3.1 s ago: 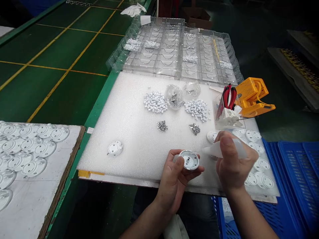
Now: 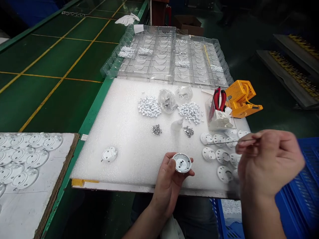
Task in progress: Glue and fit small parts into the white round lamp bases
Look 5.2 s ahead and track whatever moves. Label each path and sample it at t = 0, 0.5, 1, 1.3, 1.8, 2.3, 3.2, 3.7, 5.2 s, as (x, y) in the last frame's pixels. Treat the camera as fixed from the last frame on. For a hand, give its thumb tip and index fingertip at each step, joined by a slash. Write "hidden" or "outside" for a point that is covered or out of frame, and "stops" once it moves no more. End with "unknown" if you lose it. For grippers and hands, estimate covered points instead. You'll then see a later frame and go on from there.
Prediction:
white round lamp base: (181, 163) (181, 163) (149, 167) (116, 144) (115, 141) stops
white round lamp base: (209, 154) (209, 154) (209, 154) (209, 154) (209, 154) (209, 154) (179, 156) stops
thin metal rod: (234, 141) (240, 120) hidden hidden hidden hidden (233, 116) stops
small metal pin: hidden hidden hidden hidden hidden hidden hidden (192, 128) (197, 155)
left hand: (175, 156)/(180, 158) (170, 155)/(181, 159) (158, 175)/(151, 154) (122, 146)/(108, 126) (120, 142)/(117, 132) (155, 153)/(159, 146) (179, 155)/(183, 153) (178, 156)/(185, 155) (180, 157)/(185, 155)
right hand: (265, 129)/(258, 140) (252, 114)/(266, 115) (220, 156)/(225, 152) (199, 168)/(198, 165) (200, 172)/(195, 170) (209, 162)/(212, 155) (199, 135)/(197, 137) (195, 128)/(192, 130) (198, 154)/(199, 157)

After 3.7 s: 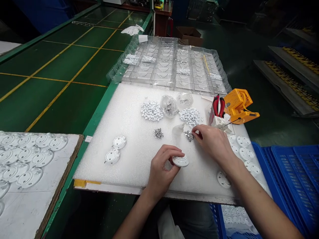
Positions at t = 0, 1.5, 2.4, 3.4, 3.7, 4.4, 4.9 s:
white round lamp base: (180, 160) (180, 161) (181, 162) (186, 160) (188, 163) (175, 161) (183, 165)
translucent glue bottle: (177, 135) (177, 135) (177, 135) (177, 135) (177, 135) (179, 135) (225, 146)
small metal pin: (192, 132) (197, 159) (187, 163) (191, 163) hidden hidden hidden
left hand: (180, 160)/(186, 158) (181, 161)/(186, 159) (182, 161)/(186, 160) (188, 167)/(188, 154) (193, 172)/(192, 159) (172, 162)/(173, 152) (180, 162)/(181, 160)
right hand: (196, 132)/(193, 134) (199, 158)/(200, 161) (187, 162)/(187, 166) (191, 158)/(191, 161) (192, 158)/(193, 160) (178, 131)/(183, 137) (240, 138)/(222, 145)

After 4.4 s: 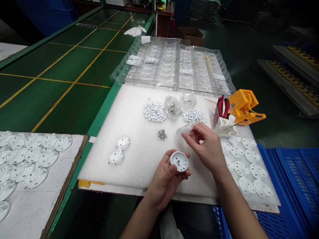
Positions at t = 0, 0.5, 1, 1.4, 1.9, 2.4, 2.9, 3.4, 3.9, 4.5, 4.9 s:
white round lamp base: (179, 162) (187, 166) stops
translucent glue bottle: (183, 136) (232, 148) (231, 162) (229, 162) (226, 162) (232, 156) (191, 143) (183, 144) stops
thin metal rod: (239, 123) (239, 123) (239, 123) (239, 123) (239, 123) (239, 123) (239, 123) (237, 124) (240, 146) (205, 155) (265, 130)
left hand: (178, 164)/(178, 153) (185, 164)/(186, 162) (186, 163)/(187, 162) (187, 164)/(187, 162) (187, 163)/(187, 162) (186, 163)/(187, 162) (183, 165)/(186, 162) stops
right hand: (182, 132)/(187, 138) (248, 140)/(228, 147) (221, 151)/(225, 168) (216, 150)/(218, 167) (214, 149)/(221, 171) (230, 146)/(224, 159) (184, 142)/(183, 138) (239, 120)/(243, 123) (268, 140)/(260, 150) (220, 145)/(217, 154) (311, 128)/(297, 136)

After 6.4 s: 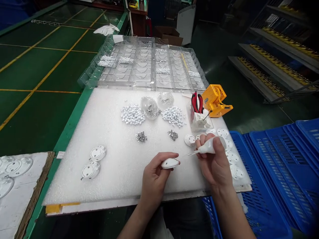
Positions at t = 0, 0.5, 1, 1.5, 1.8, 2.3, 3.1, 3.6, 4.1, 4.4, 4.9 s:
translucent glue bottle: (210, 145) (211, 154) (211, 155) (210, 150) (203, 162) (212, 155) (211, 159) stops
left hand: (172, 159)/(177, 157) (175, 168)/(178, 166) (173, 166)/(177, 165) (173, 166)/(177, 165) (173, 165)/(177, 164) (173, 167)/(175, 166) stops
right hand: (215, 134)/(211, 150) (207, 143)/(211, 163) (206, 145)/(210, 164) (216, 146)/(204, 160) (208, 165)/(193, 166) (218, 150)/(208, 166) (207, 150)/(212, 167) stops

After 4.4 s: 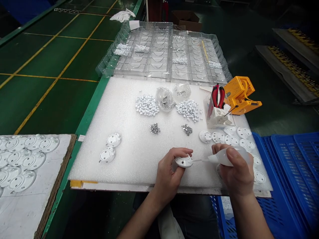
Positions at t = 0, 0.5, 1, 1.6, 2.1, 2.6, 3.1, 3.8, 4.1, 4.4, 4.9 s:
white round lamp base: (184, 161) (184, 161) (184, 161) (182, 162) (180, 164) (168, 168) (168, 167) (176, 159) stops
translucent glue bottle: (231, 157) (232, 157) (231, 157) (204, 130) (179, 122) (174, 124) stops
thin metal rod: (231, 110) (231, 110) (231, 110) (231, 110) (231, 110) (231, 110) (231, 110) (231, 110) (231, 110) (234, 111) (230, 129)
small metal pin: hidden hidden hidden hidden hidden hidden (160, 135) (182, 144) hidden hidden hidden
left hand: (186, 160)/(189, 159) (186, 160)/(189, 159) (186, 159)/(189, 159) (184, 162)/(187, 163) (184, 164)/(185, 164) (174, 167)/(171, 168) (171, 164)/(169, 165) (180, 158)/(185, 148) stops
right hand: (226, 147)/(227, 165) (228, 147)/(230, 166) (227, 147)/(229, 165) (197, 136)/(193, 133) (176, 122)/(173, 118) (169, 135)/(169, 138) (162, 135)/(164, 138) (184, 146)/(180, 147) (240, 110)/(240, 110) (230, 106)/(233, 113) (246, 118)/(238, 123)

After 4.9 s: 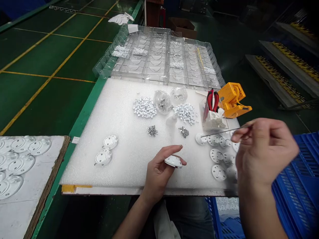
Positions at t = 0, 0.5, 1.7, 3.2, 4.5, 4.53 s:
white round lamp base: (173, 161) (174, 162) (175, 161) (178, 163) (180, 166) (180, 166)
thin metal rod: (225, 131) (201, 138) (231, 119) (228, 115) stops
left hand: (179, 159)/(184, 149) (179, 161)/(183, 149) (179, 161)/(183, 148) (177, 163)/(184, 153) (181, 165)/(186, 168) (181, 165)/(186, 168)
right hand: (239, 122)/(232, 126) (222, 124)/(217, 130) (235, 121)/(246, 115) (190, 164)/(190, 168) (188, 165)/(186, 170) (188, 165)/(186, 171)

